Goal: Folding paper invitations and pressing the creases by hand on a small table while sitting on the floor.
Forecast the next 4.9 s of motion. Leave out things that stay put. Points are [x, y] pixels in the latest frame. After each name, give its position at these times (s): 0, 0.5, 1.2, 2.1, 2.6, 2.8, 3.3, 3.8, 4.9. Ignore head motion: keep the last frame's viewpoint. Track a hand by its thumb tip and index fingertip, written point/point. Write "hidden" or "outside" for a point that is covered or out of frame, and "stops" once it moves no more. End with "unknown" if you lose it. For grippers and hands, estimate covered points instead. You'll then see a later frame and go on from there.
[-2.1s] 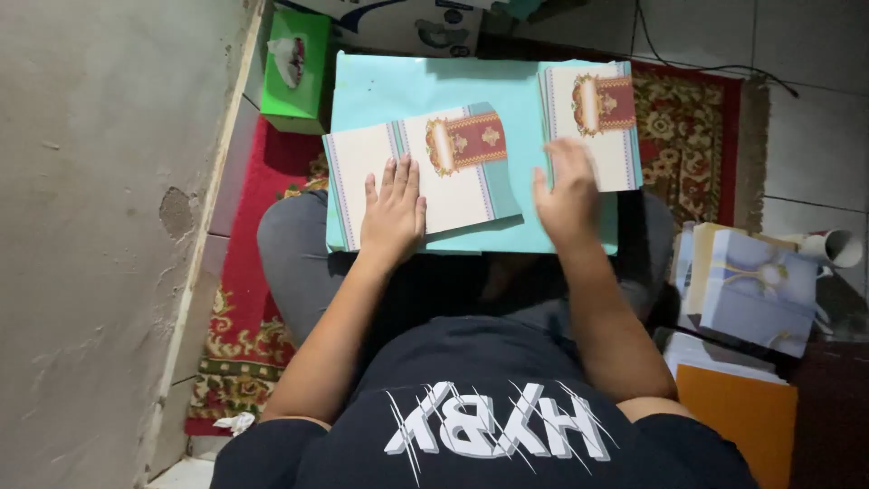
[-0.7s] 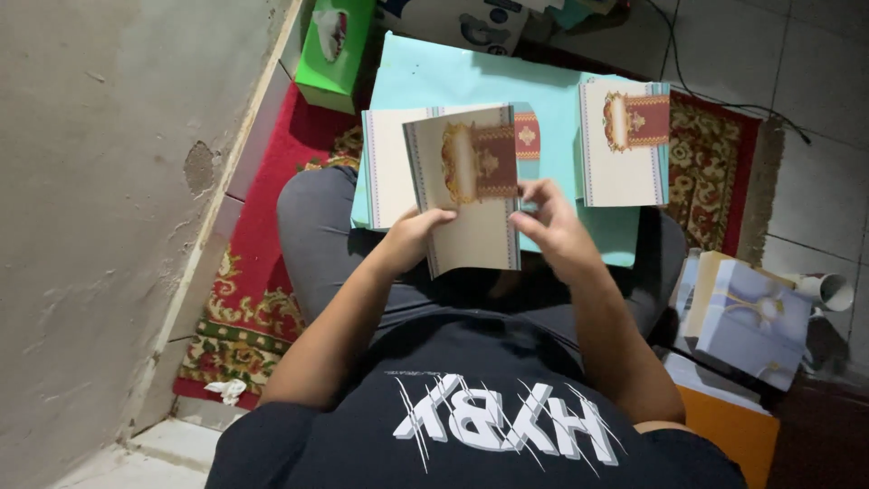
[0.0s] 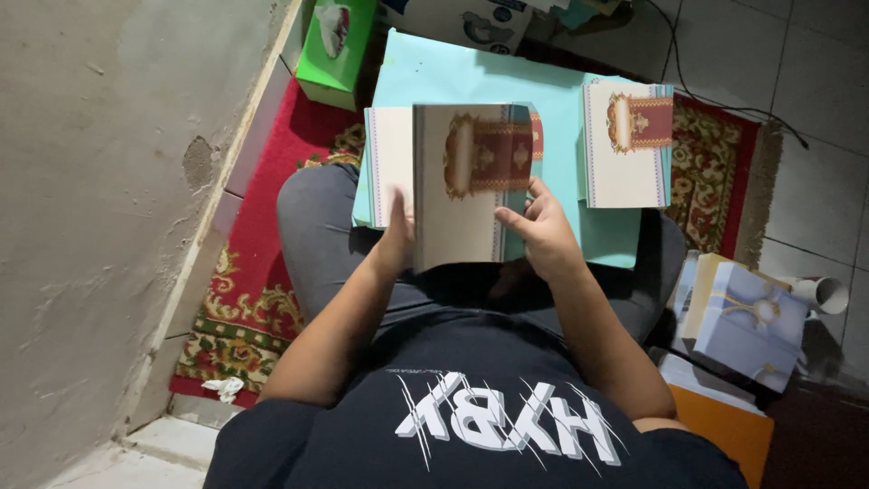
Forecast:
cream invitation card with maroon and gold ornament: [468, 183] [476, 154] [461, 164] [456, 161] [458, 166] stops
left hand: [406, 166]/[468, 195] [408, 162]/[392, 137] [418, 175]/[381, 144] [443, 190]/[373, 144] [430, 183]/[375, 146] [429, 183]/[377, 147] [456, 152]/[444, 118] stops
right hand: [492, 212]/[500, 181] [527, 175]/[541, 161] [515, 174]/[525, 169] [515, 186]/[535, 144] [463, 161]/[467, 136] [483, 176]/[494, 145] [477, 179]/[491, 147] [479, 169]/[496, 131] [484, 201]/[502, 158]

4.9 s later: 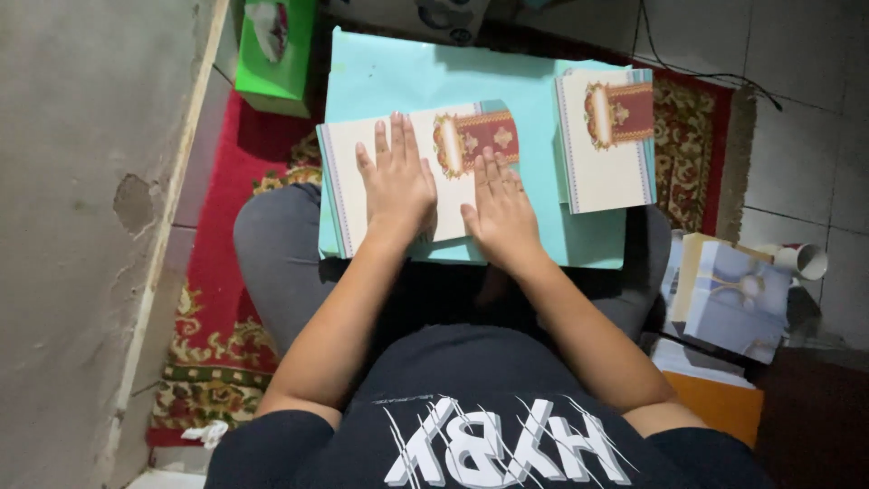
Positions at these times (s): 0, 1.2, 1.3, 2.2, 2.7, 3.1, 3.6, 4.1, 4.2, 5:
cream invitation card with maroon and gold ornament: [607, 141] [607, 141] [607, 141] [607, 141] [608, 138] [620, 122] [445, 209] [466, 232] [466, 230] [431, 182]
left hand: [425, 162]/[407, 121] [435, 129]/[409, 89] [435, 143]/[409, 101] [433, 187]/[420, 149] [433, 190]/[421, 151] [454, 196]/[446, 160] [419, 237]/[431, 227] [445, 245]/[443, 246] [442, 230]/[453, 232] [362, 200]/[344, 194]
right hand: [462, 209]/[478, 161] [462, 183]/[478, 134] [462, 183]/[478, 134] [571, 184]/[636, 156] [565, 172]/[601, 173] [609, 182]/[612, 188] [474, 239]/[502, 195] [446, 249]/[450, 228] [444, 252]/[447, 224] [501, 199]/[531, 153]

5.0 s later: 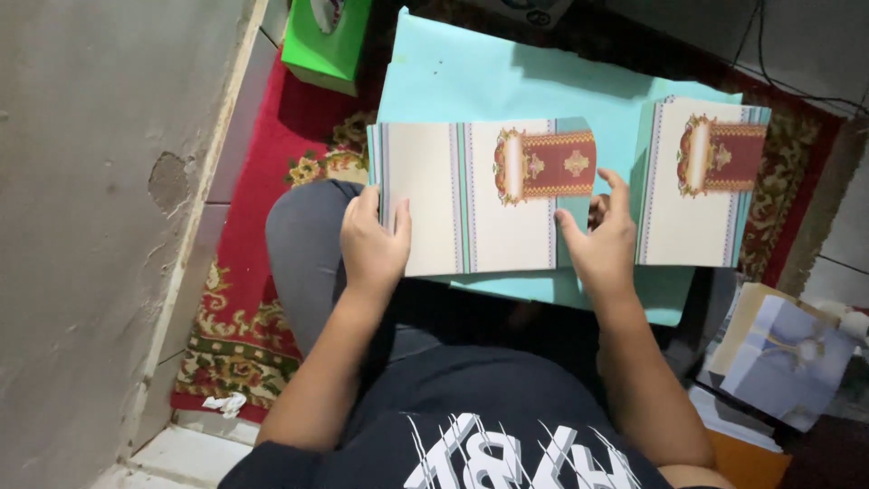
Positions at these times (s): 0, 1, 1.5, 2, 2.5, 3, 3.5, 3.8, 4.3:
cream invitation card with maroon and gold ornament: [485, 197] [477, 188] [472, 199] [487, 243] [482, 246] [483, 249] [505, 268] [522, 286] [507, 324]
left hand: [406, 204]/[387, 196] [440, 218]/[385, 162] [444, 221]/[385, 162] [443, 220]/[386, 168] [491, 195]/[481, 149] [495, 177]/[472, 130] [500, 179]/[485, 134] [497, 180]/[486, 133] [492, 179]/[485, 133]
right hand: [557, 216]/[601, 170] [564, 211]/[591, 172] [556, 216]/[574, 180] [520, 197]/[546, 149] [515, 191]/[553, 140] [509, 180]/[545, 128] [512, 166]/[540, 127] [515, 219]/[542, 170] [618, 204]/[674, 181]

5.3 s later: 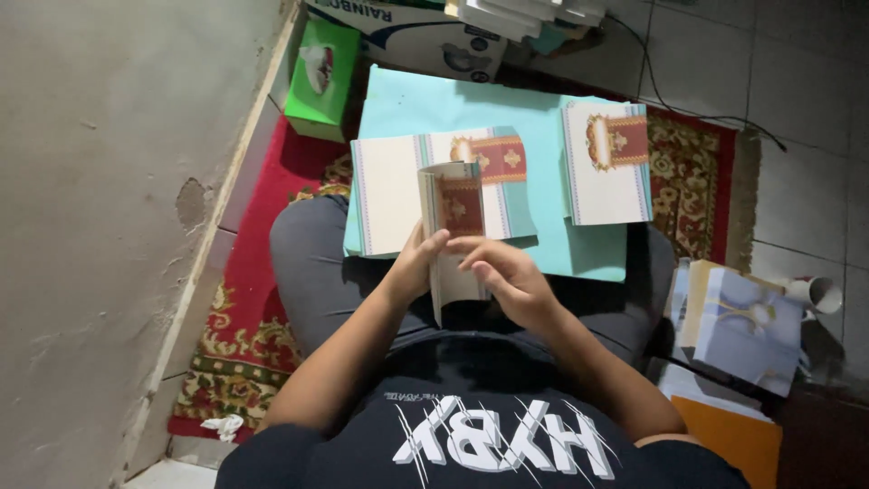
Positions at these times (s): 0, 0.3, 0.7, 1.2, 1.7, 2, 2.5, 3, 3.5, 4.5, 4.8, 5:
cream invitation card with maroon and gold ornament: [455, 238] [448, 242] [449, 234] [438, 178] [445, 184] [445, 185] [445, 185] [447, 186] [444, 186] [443, 179] [448, 192] [445, 187]
left hand: [448, 231]/[448, 200] [412, 234]/[441, 201] [403, 225]/[413, 189] [396, 192]/[341, 146] [421, 203]/[372, 169] [430, 206]/[372, 168] [435, 210]/[371, 168] [437, 210]/[372, 167] [435, 208]/[373, 168] [441, 184]/[423, 148] [443, 199]/[430, 162] [441, 194]/[428, 158]
right hand: [472, 260]/[463, 270] [473, 253]/[470, 210] [500, 243]/[464, 216] [490, 199]/[515, 191] [496, 190]/[520, 194] [497, 191]/[519, 192] [453, 206]/[453, 177] [457, 208]/[479, 170] [466, 188]/[485, 148] [473, 201]/[492, 158] [468, 173]/[488, 136] [468, 174]/[487, 136]

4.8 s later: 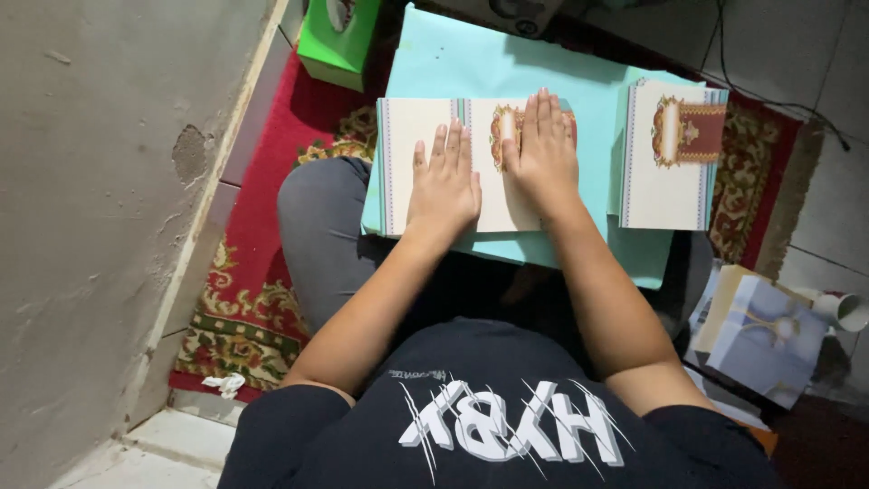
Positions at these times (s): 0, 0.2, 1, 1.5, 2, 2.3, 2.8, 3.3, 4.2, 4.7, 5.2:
cream invitation card with maroon and gold ornament: [478, 164] [476, 161] [488, 154] [501, 148] [499, 157] [501, 152] [506, 149] [496, 143] [477, 160] stops
cream invitation card with maroon and gold ornament: [673, 156] [673, 156] [673, 156] [673, 156] [673, 156] [673, 156] [673, 156] [673, 156] [662, 133] [528, 154] [479, 211]
left hand: [476, 175]/[465, 131] [474, 169]/[463, 125] [481, 132]/[470, 89] [480, 163]/[475, 119] [480, 177]/[476, 133] [478, 168]/[471, 125] [491, 146]/[475, 105] [491, 139]/[479, 96] [475, 168]/[482, 125] [517, 180]/[521, 146] [445, 196]/[443, 202]
right hand: [505, 146]/[532, 105] [505, 148]/[531, 105] [507, 169]/[532, 124] [509, 166]/[529, 122] [496, 127]/[524, 87] [502, 159]/[526, 117] [504, 175]/[528, 129] [505, 175]/[529, 127] [605, 163]/[628, 159] [526, 206]/[529, 207] [503, 222]/[492, 200]

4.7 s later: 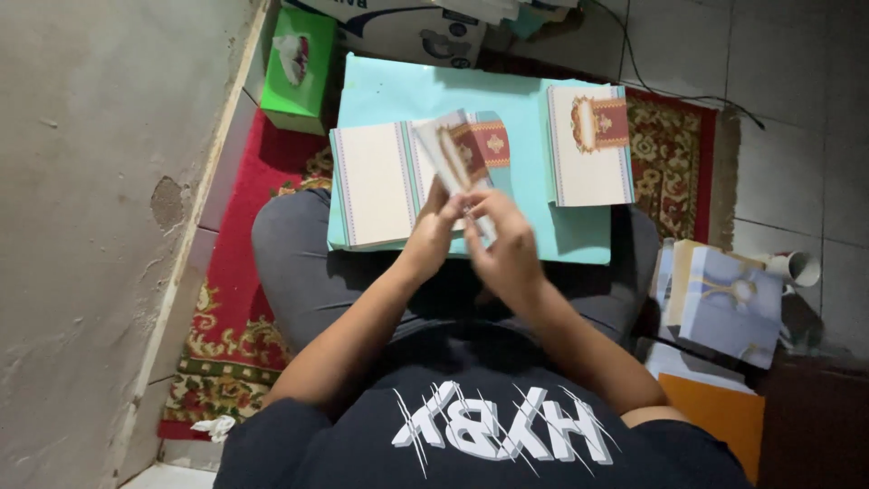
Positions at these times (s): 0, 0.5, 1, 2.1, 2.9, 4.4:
cream invitation card with maroon and gold ornament: [458, 170] [428, 229] [431, 220] [418, 181] stops
left hand: [461, 198]/[463, 170] [402, 221]/[401, 227] [377, 222]/[409, 207] [376, 202]/[346, 167] [420, 202]/[364, 164] [421, 199]/[367, 166]
right hand: [468, 217]/[470, 217] [459, 239]/[449, 222] [464, 220]/[464, 201] [487, 180]/[491, 179] [487, 185]/[498, 168] [465, 197]/[470, 156]

